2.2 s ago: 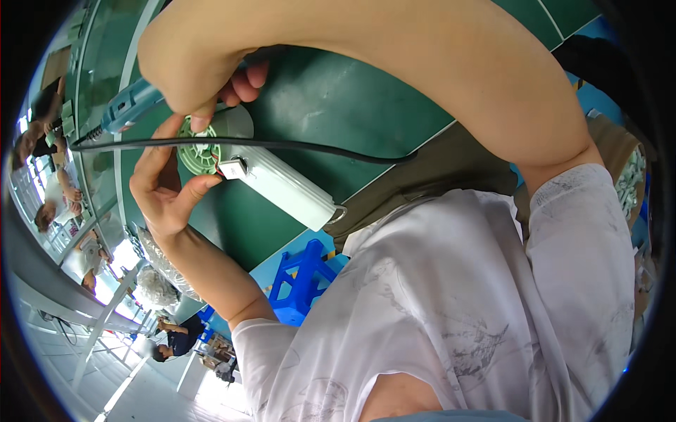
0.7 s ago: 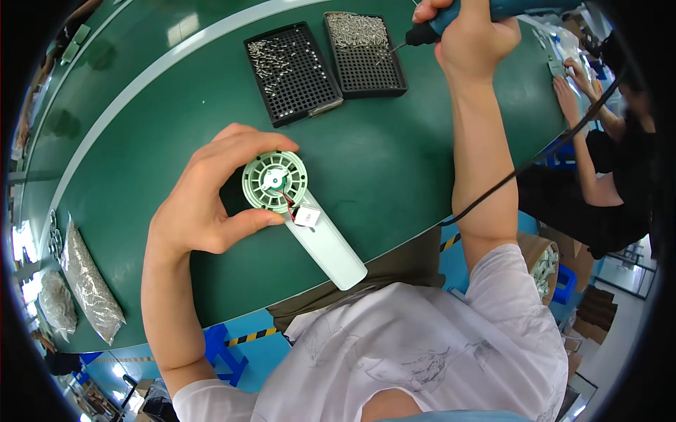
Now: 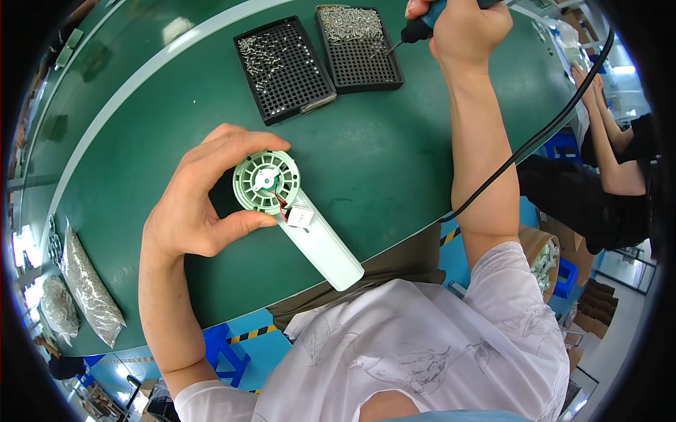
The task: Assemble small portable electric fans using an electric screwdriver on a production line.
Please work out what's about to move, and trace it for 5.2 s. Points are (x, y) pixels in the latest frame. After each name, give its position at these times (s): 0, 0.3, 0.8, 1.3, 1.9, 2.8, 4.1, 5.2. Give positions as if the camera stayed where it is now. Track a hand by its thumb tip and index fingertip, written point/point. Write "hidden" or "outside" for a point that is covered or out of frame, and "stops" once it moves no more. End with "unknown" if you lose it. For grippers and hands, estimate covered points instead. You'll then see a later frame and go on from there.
pale green handheld fan: (296, 216) (295, 216) (296, 217) (303, 219) (302, 220) (322, 252) (296, 217) (298, 216)
teal corded electric screwdriver: (444, 11) (437, 10) outside (398, 52) (285, 99) (207, 117) outside outside
left hand: (277, 225)/(281, 146) (276, 224)/(280, 147) (276, 222)/(281, 147) (277, 211)/(285, 140) (276, 214)/(282, 138) (265, 205)/(264, 115) (273, 224)/(281, 147) (276, 222)/(278, 142)

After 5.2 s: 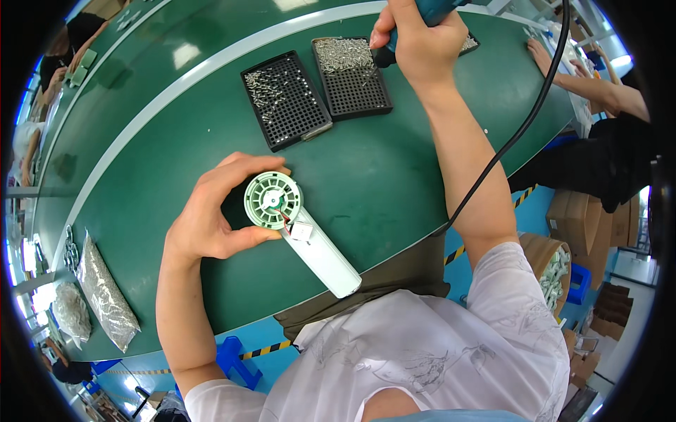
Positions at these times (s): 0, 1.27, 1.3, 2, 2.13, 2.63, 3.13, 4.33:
teal corded electric screwdriver: (428, 11) (271, 66) (261, 71) (206, 105) (233, 79) (458, 9) (447, 14) (374, 94)
left hand: (282, 236)/(281, 167) (284, 221)/(277, 160) (284, 222)/(277, 161) (280, 230)/(271, 146) (280, 222)/(273, 145) (280, 235)/(280, 174) unknown
right hand: outside/(387, 7) (203, 82)/(204, 96) (200, 89)/(203, 103) (159, 178)/(176, 163) (163, 169)/(174, 141) outside outside/(411, 3) outside/(291, 22)

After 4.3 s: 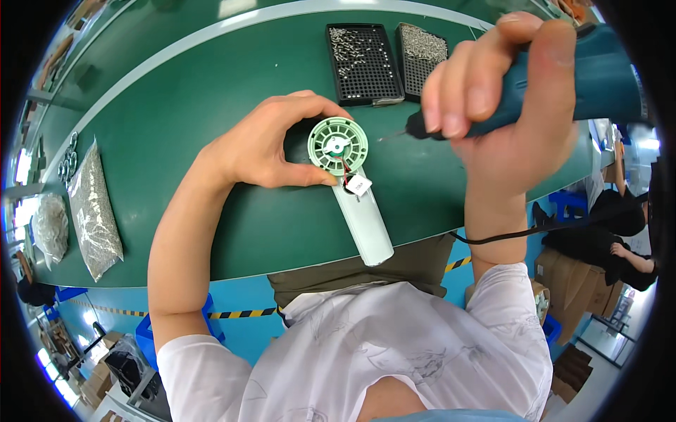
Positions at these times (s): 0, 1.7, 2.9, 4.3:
pale green handheld fan: (354, 190) (344, 182) (277, 132) outside
teal corded electric screwdriver: (533, 87) (537, 108) (568, 78) (547, 85)
left hand: (328, 181)/(348, 124) (316, 177)/(335, 119) (295, 200)/(277, 165) outside
right hand: (561, 29)/(500, 11) (463, 135)/(441, 86) (560, 42)/(542, 48) (511, 70)/(511, 56)

